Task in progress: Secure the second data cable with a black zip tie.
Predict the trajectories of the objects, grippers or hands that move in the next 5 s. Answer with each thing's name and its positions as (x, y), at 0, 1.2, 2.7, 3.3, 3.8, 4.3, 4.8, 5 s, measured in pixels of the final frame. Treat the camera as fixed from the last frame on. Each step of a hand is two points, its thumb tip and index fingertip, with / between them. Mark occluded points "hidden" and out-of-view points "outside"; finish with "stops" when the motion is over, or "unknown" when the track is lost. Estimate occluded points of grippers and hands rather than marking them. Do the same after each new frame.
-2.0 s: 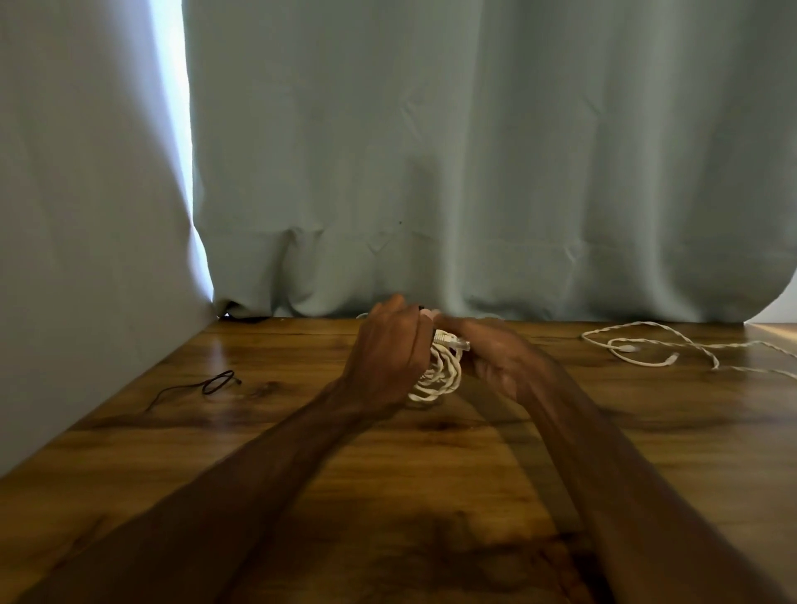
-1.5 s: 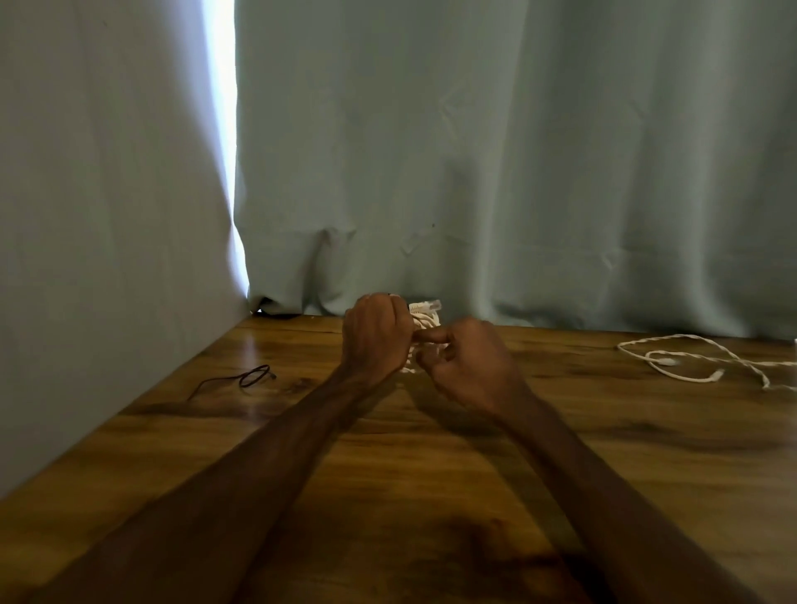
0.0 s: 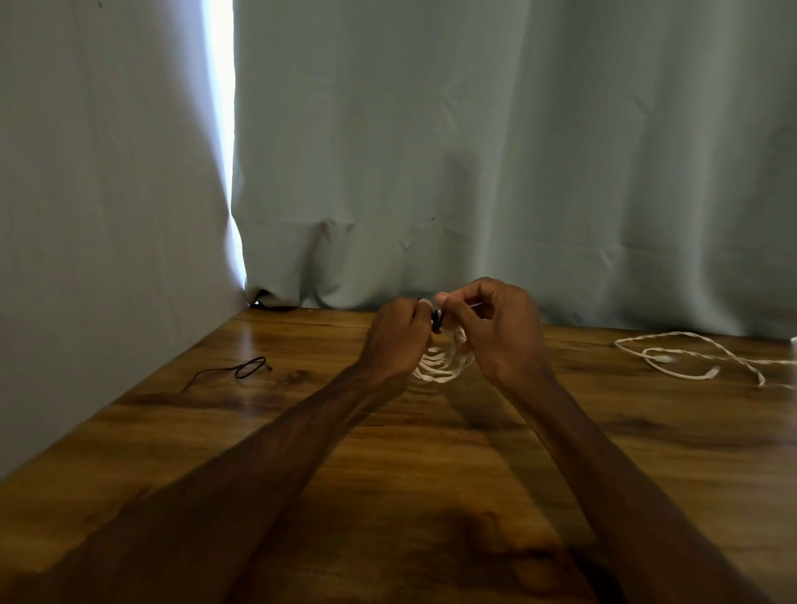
black zip tie: (437, 320) (443, 313) (452, 315) (455, 322) stops
left hand: (426, 293)/(435, 327) (438, 298)/(436, 326) (446, 300)/(445, 300) (453, 309)/(453, 308) stops
right hand: (441, 293)/(446, 303) (452, 298)/(451, 293) (465, 302)/(466, 300) (463, 312)/(461, 310) (466, 313)/(465, 310) stops

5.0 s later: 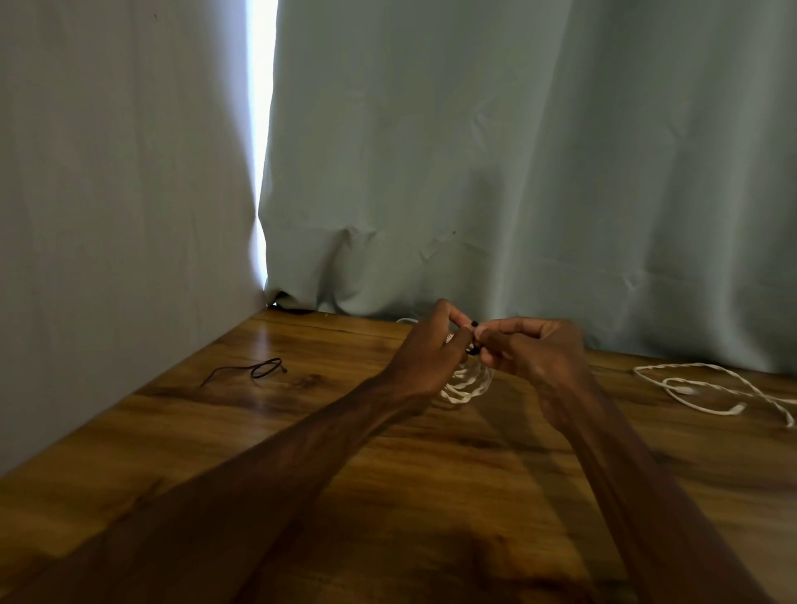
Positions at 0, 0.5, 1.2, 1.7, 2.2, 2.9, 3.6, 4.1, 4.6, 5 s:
coiled white data cable: (467, 380) (465, 382) (469, 380) (480, 387) (475, 387) (479, 376) (467, 366) (469, 364) (470, 376) (469, 381)
black zip tie: (473, 342) (477, 350) (483, 345) (497, 338) (487, 333) (497, 328) (487, 331) (490, 325) (493, 338) (490, 339)
left hand: (473, 322)/(469, 323) (476, 330)/(476, 331) (484, 331)/(482, 335) (499, 351)/(486, 348) (494, 354)/(485, 361) (495, 343)/(488, 356) (484, 338)/(475, 347) (484, 329)/(482, 336) (491, 347)/(489, 354) (491, 350)/(486, 354)
right hand: (483, 336)/(483, 333) (484, 335)/(485, 333) (496, 328)/(496, 326) (512, 321)/(505, 321) (514, 318)/(512, 314) (507, 320)/(505, 320) (500, 335)/(499, 325) (503, 335)/(498, 321) (503, 343)/(498, 327) (500, 346)/(497, 333)

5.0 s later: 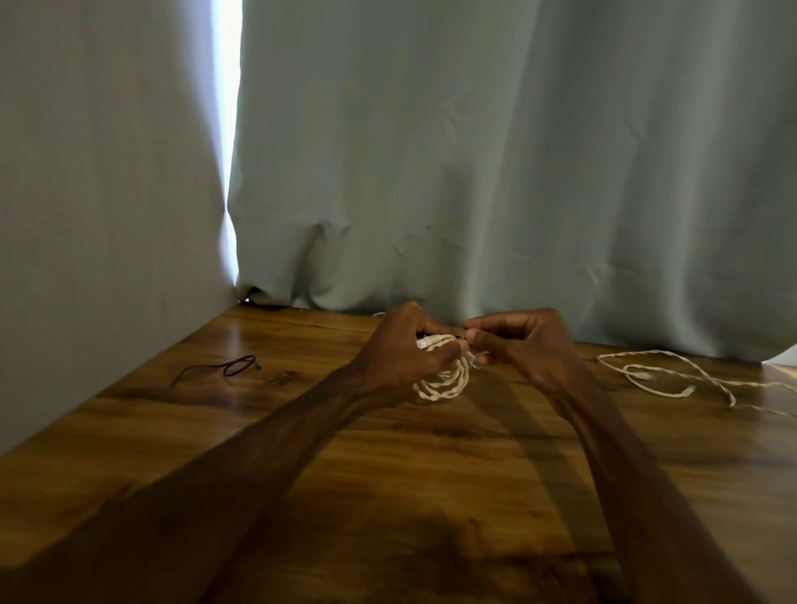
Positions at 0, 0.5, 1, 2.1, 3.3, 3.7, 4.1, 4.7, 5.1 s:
coiled white data cable: (443, 372) (443, 373) (443, 375) (445, 369) (445, 372) (443, 375) (442, 378) (480, 385) (647, 427)
black zip tie: (463, 331) (465, 333) (464, 335) (469, 334) (466, 341) (465, 346) (464, 349) (492, 339) (637, 367)
left hand: (465, 342)/(460, 346) (466, 342)/(463, 350) (466, 344)/(466, 350) (466, 342)/(462, 351) (465, 348)/(463, 351) (468, 352)/(469, 352) (465, 354)/(469, 355) (492, 350)/(498, 357) (651, 376)/(635, 383)
right hand: (473, 338)/(471, 325) (474, 339)/(471, 326) (473, 341)/(470, 327) (480, 336)/(471, 329) (478, 348)/(474, 338) (479, 350)/(474, 344) (476, 357)/(474, 347) (501, 380)/(504, 370) (644, 418)/(648, 391)

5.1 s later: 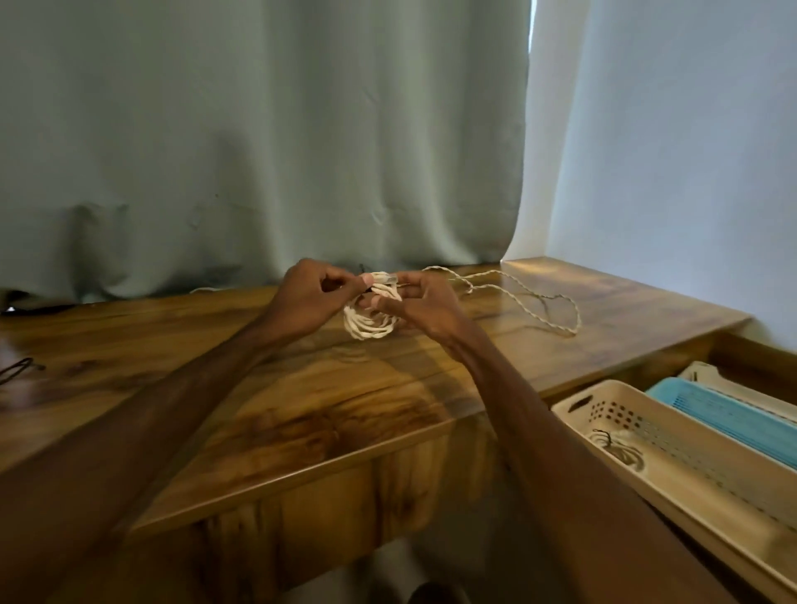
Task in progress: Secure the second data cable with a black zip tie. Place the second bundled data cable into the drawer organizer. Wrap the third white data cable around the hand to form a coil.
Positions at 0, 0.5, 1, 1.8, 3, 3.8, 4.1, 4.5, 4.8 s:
coiled white data cable: (371, 309) (573, 336) (697, 404) (711, 422) hidden hidden hidden hidden hidden
black zip tie: (364, 273) (562, 315) (700, 397) hidden hidden hidden hidden hidden hidden
twisted white data cable: (498, 288) (498, 288) (498, 288) (498, 288) (445, 292) (373, 302) (367, 302) (380, 301) (402, 280)
left hand: (369, 276)/(368, 284) (509, 334)/(491, 351) (585, 361)/(581, 359) (559, 352)/(570, 346) (350, 318)/(354, 296) (279, 300)/(278, 310) (291, 311)/(281, 312) (306, 323)/(306, 320) (305, 272)/(300, 273)
right hand: (371, 304)/(376, 287) (571, 326)/(591, 332) (700, 403)/(729, 409) (713, 388)/(731, 387) (385, 293)/(388, 306) (369, 315)/(373, 331) (375, 316)/(374, 328) (376, 323)/(376, 335) (360, 315)/(352, 304)

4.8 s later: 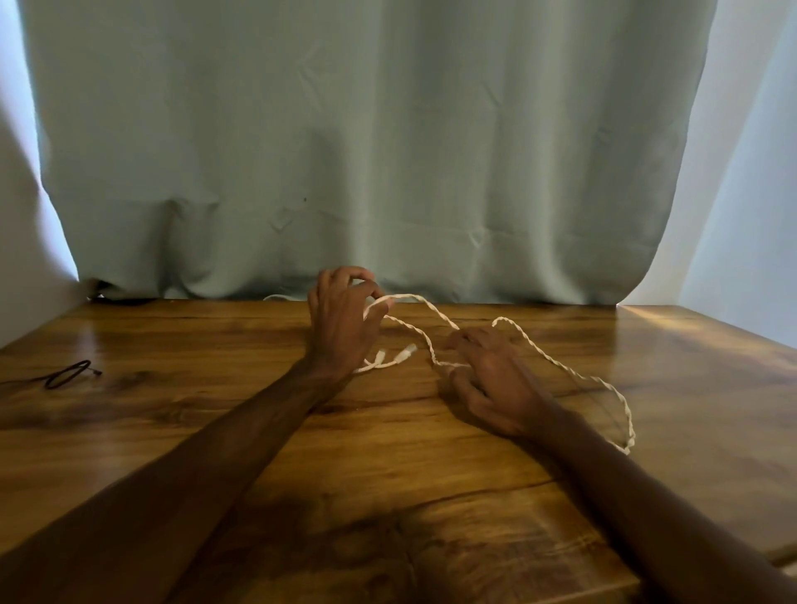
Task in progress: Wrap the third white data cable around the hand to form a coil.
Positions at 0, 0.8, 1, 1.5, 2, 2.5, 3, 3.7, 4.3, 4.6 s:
twisted white data cable: (501, 321) (503, 317) (500, 317) (518, 324) (522, 325) (516, 347) (539, 368) (494, 355) (418, 319) (431, 318)
left hand: (388, 300)/(382, 300) (398, 278)/(406, 273) (388, 278)/(390, 280) (393, 292)/(388, 302) (391, 299)/(409, 317) (398, 272)/(388, 298) (434, 301)/(456, 291) (394, 327)/(401, 297) (397, 305)/(414, 337) (441, 300)/(438, 345)
right hand: (451, 368)/(439, 349) (399, 343)/(393, 342) (411, 333)/(401, 335) (433, 330)/(425, 337) (432, 325)/(422, 329) (435, 299)/(441, 270) (433, 313)/(419, 316) (393, 357)/(390, 362) (438, 311)/(431, 305) (453, 299)/(444, 298)

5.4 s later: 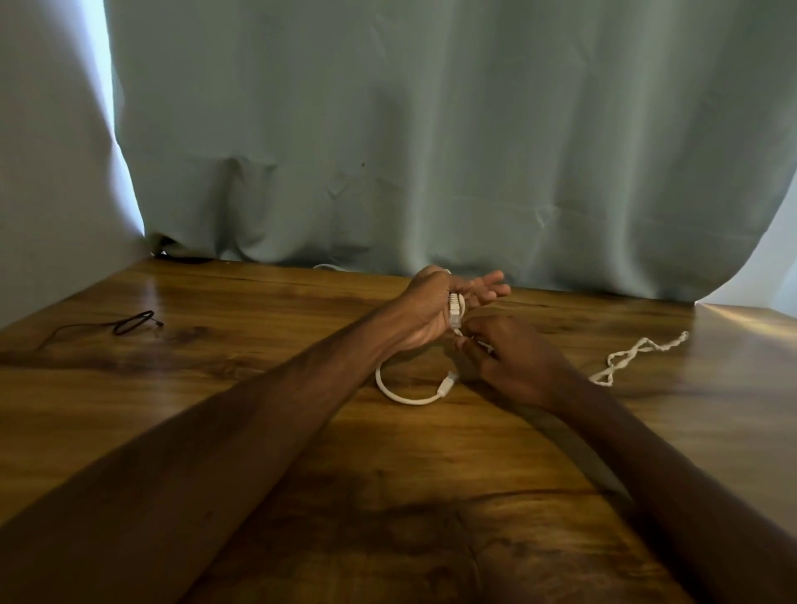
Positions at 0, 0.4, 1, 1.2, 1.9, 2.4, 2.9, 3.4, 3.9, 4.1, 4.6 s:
twisted white data cable: (458, 330) (461, 333) (475, 345) (481, 359) (474, 391) (545, 385) (519, 401) (522, 400) (509, 394) (515, 383) (505, 397)
left hand: (482, 297)/(497, 295) (442, 277)/(454, 277) (480, 260)/(496, 303) (511, 264)/(522, 322) (425, 258)/(427, 249) (480, 282)/(497, 321) (504, 265)/(524, 272) (443, 263)/(444, 258) (470, 307)/(473, 321) (496, 279)/(511, 325) (513, 251)/(548, 288)
right hand: (458, 340)/(464, 357) (460, 339)/(462, 355) (517, 277)/(501, 277) (532, 265)/(519, 269) (445, 331)/(441, 339) (510, 276)/(501, 282) (463, 333)/(462, 341) (452, 318)/(446, 335) (472, 307)/(466, 314) (497, 294)/(494, 292) (482, 322)/(475, 319)

